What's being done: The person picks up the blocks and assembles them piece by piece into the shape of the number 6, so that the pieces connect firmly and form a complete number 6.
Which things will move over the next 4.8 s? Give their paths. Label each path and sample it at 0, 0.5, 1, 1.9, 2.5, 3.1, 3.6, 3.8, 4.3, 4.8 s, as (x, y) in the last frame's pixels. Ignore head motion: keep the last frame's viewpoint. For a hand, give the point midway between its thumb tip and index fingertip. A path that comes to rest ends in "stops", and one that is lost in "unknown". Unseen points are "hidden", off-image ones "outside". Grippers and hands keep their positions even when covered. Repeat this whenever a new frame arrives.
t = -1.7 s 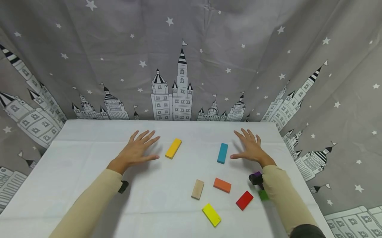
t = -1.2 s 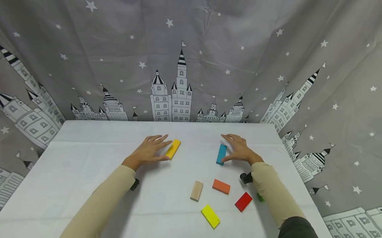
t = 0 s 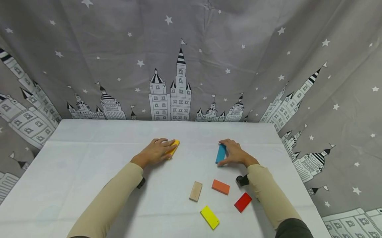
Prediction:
blue block: (221, 154) (221, 154) (221, 154) (214, 150) (203, 143) (194, 139) (189, 136) (188, 135) (186, 133) (185, 134)
right hand: (211, 152) (212, 152) (213, 153) (207, 148) (196, 143) (187, 138) (183, 135) (182, 134) (180, 133) (177, 134)

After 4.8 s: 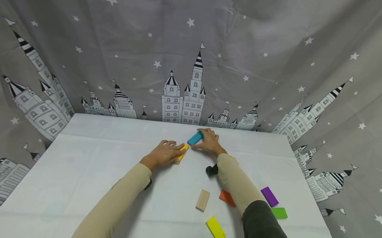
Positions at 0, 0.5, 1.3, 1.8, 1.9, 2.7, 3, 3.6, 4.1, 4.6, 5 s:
right hand: (188, 138) (186, 139) (185, 138) (185, 139) (185, 139) (192, 138) (194, 141) (199, 149) (208, 162) (215, 177) (217, 189)

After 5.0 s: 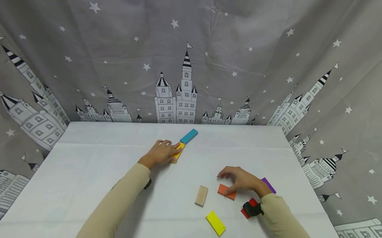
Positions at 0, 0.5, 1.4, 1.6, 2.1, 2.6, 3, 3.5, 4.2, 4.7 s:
orange block: (227, 192) (227, 191) (227, 188) (226, 186) (219, 178) (210, 172) (203, 170) (195, 168) (185, 168) (181, 168)
right hand: (213, 185) (216, 190) (218, 188) (217, 186) (210, 178) (202, 172) (196, 169) (188, 167) (177, 168) (173, 168)

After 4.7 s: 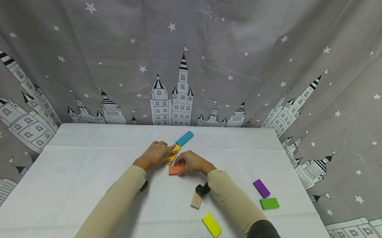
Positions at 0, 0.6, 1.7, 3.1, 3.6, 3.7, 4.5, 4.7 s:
right hand: (169, 170) (168, 170) (167, 170) (189, 191) (189, 199) stops

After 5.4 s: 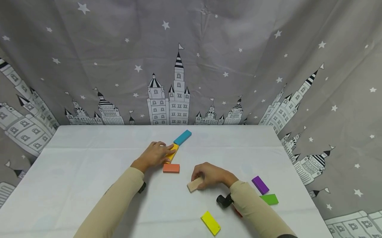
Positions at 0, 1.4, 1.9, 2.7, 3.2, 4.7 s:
plain wooden block: (195, 184) (192, 170) (189, 169) stops
right hand: (188, 184) (184, 169) (181, 168) (179, 169) (180, 169) (229, 173)

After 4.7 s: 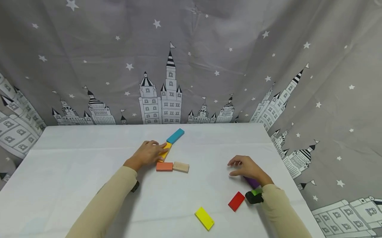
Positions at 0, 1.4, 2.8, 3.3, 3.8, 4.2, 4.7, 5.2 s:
purple block: (252, 182) (248, 177) (213, 173) (203, 171) (197, 170) stops
right hand: (221, 170) (238, 178) (205, 174) (195, 172) (188, 171) stops

